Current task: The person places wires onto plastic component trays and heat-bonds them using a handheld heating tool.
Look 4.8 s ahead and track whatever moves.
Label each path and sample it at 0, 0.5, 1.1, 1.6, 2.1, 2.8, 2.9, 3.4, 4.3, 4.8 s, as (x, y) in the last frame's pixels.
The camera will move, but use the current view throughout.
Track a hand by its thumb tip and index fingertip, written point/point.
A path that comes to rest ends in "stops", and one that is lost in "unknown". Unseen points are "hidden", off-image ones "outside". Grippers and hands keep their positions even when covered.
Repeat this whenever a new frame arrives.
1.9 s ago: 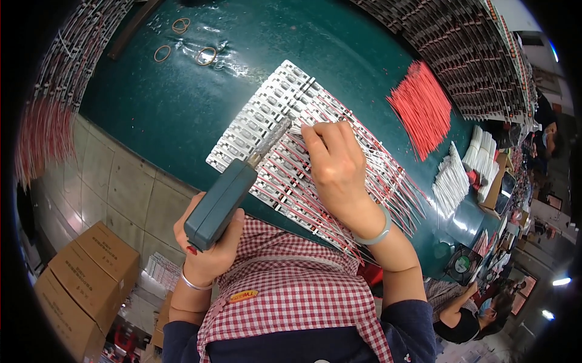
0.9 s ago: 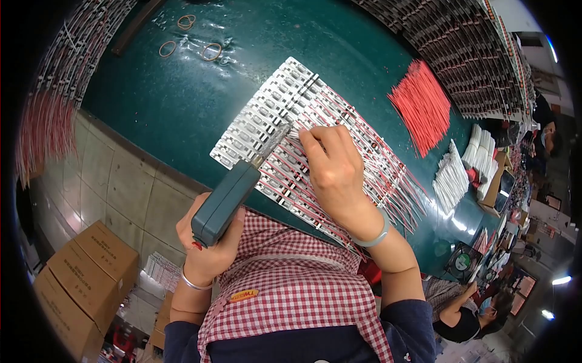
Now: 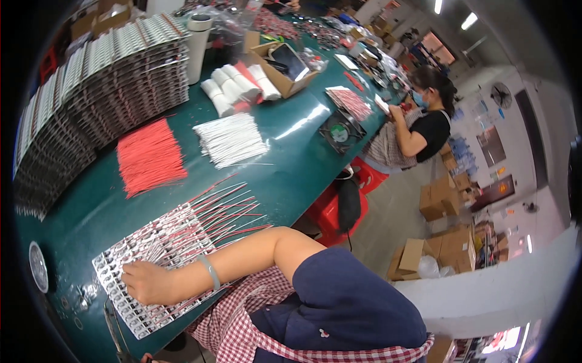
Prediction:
dark green soldering gun: (120, 349) (126, 356) (171, 355) (172, 347) (173, 344) (175, 353) (176, 352) (178, 349) (183, 356) (185, 352)
bunch of white wires: (155, 253) (154, 259) (145, 289) (142, 287) (142, 287) (143, 292) (143, 292) (145, 292) (148, 296) (148, 297)
left hand: (151, 355)/(149, 358) (155, 360)/(151, 361) (187, 353)/(171, 353) (185, 346)/(175, 346) (186, 346)/(179, 347) (189, 352)/(178, 351) (189, 351)/(179, 351) (190, 350)/(182, 351) (196, 355)/(186, 356) (196, 354)/(188, 355)
right hand: (142, 294)/(140, 287) (144, 301)/(142, 297) (157, 283)/(145, 286) (159, 282)/(142, 282) (157, 282)/(142, 282) (156, 285)/(142, 288) (156, 285)/(143, 288) (160, 288)/(144, 287) (163, 293)/(148, 292) (162, 293)/(149, 293)

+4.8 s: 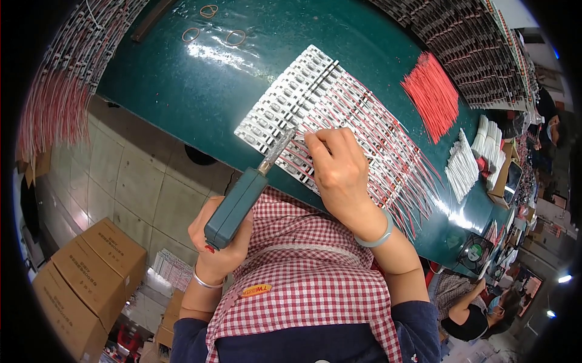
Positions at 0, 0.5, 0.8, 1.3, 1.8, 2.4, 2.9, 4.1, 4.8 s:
dark green soldering gun: (241, 200) (225, 204) (226, 206) (236, 204) (223, 210) (232, 210) (226, 211) (229, 213) (223, 219)
bunch of white wires: (302, 134) (302, 132) (298, 138) (297, 138) (297, 139) (294, 145) (293, 142) (289, 148) (285, 153)
left hand: (246, 214)/(239, 206) (241, 220)/(232, 207) (241, 222)/(232, 209) (244, 219)/(238, 211) (240, 224)/(229, 211) (240, 225)/(233, 214) (240, 225)/(233, 216) (237, 227)/(232, 221) (235, 231)/(227, 219)
right hand: (315, 152)/(311, 136) (315, 151)/(311, 135) (313, 157)/(309, 140) (310, 155)/(307, 140) (310, 157)/(308, 141) (309, 157)/(301, 144) (311, 158)/(300, 142) (302, 165)/(298, 151) (302, 166)/(293, 155)

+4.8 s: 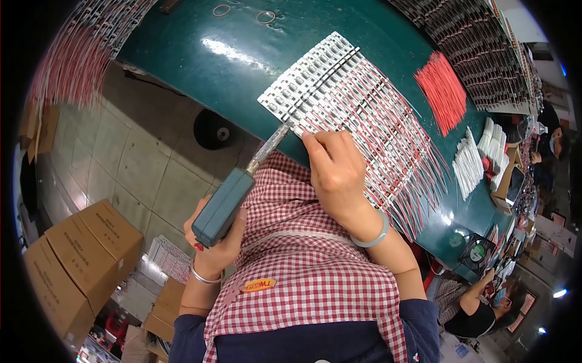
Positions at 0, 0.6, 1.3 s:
dark green soldering gun: (228, 198) (233, 199) (192, 184)
left hand: (241, 212)/(233, 199) (241, 213)/(234, 205) (217, 200)/(205, 183)
right hand: (314, 148)/(307, 135) (312, 148)/(305, 136) (376, 141)/(378, 131)

